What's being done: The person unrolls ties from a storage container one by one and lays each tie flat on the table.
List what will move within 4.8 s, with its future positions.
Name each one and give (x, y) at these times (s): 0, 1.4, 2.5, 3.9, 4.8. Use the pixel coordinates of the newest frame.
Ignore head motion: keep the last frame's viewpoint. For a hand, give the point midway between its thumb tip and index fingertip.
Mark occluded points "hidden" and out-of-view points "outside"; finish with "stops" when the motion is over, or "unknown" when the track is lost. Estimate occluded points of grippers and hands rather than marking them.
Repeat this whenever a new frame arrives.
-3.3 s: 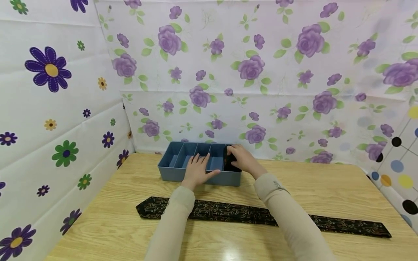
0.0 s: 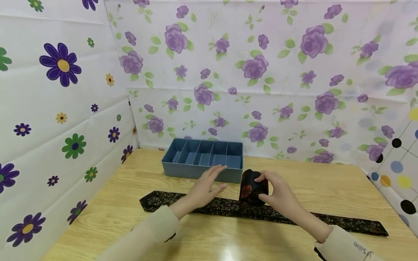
dark tie with red-orange flowers: (252, 188) (250, 232) (251, 234) (249, 238) (250, 240)
left hand: (224, 174) (243, 230) (239, 235) (233, 240) (238, 240)
right hand: (254, 187) (247, 222) (245, 225) (249, 232) (252, 236)

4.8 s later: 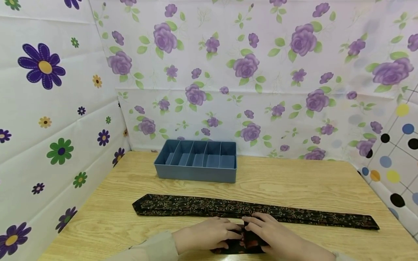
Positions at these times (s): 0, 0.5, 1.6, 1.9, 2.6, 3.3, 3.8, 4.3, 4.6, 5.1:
dark tie with red-orange flowers: (246, 240) (245, 241) (243, 240) (242, 239) (242, 239) (237, 237) (238, 237) (243, 241) (243, 243) (245, 244)
left hand: (233, 241) (235, 243) (229, 240) (228, 241) (226, 240) (219, 239) (222, 238) (233, 241) (239, 242) (243, 243)

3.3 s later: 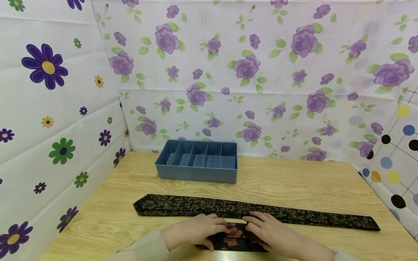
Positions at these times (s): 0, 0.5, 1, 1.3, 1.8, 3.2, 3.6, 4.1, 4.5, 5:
dark tie with red-orange flowers: (238, 237) (239, 237) (244, 241) (244, 243) (246, 244) (251, 243) (254, 243) (256, 241) (255, 240) (252, 239)
left hand: (220, 239) (223, 238) (234, 241) (240, 242) (244, 243) unknown
right hand: (248, 234) (247, 233) (251, 234) (252, 235) (253, 234) (263, 236) (264, 235) (269, 235) stops

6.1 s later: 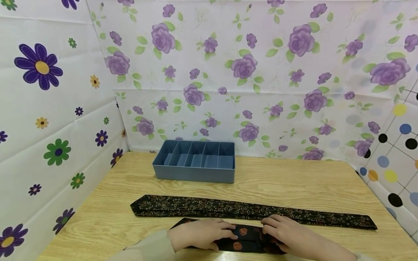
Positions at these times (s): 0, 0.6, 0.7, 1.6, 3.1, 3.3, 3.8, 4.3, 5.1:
dark tie with red-orange flowers: (243, 238) (247, 239) (248, 240) (248, 246) (252, 246) (251, 246) (247, 245) (245, 244) (239, 239)
left hand: (226, 243) (236, 241) (238, 242) (249, 246) (248, 246) (245, 246) (239, 245) (237, 244) (228, 243)

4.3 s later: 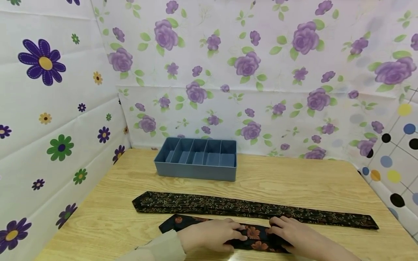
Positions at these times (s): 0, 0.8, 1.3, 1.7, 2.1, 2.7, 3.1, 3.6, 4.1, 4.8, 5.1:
dark tie with red-orange flowers: (246, 242) (240, 237) (240, 237) (241, 239) (241, 240) (245, 242) (251, 240) (251, 239) (247, 237) (241, 235) (238, 234)
left hand: (238, 242) (229, 240) (230, 240) (236, 239) (240, 241) (243, 243) (243, 242) (241, 241) (237, 241) (231, 239) (229, 239)
right hand: (268, 238) (265, 238) (266, 237) (268, 237) (269, 238) (272, 238) (275, 239) stops

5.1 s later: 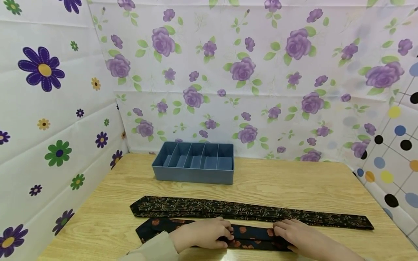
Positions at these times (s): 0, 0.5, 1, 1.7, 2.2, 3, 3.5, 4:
left hand: (227, 241) (223, 241) (227, 242) (247, 246) (251, 242) (252, 244) (246, 242) (243, 241)
right hand: (274, 239) (276, 239) (278, 239) (279, 240) (281, 240) (284, 238) stops

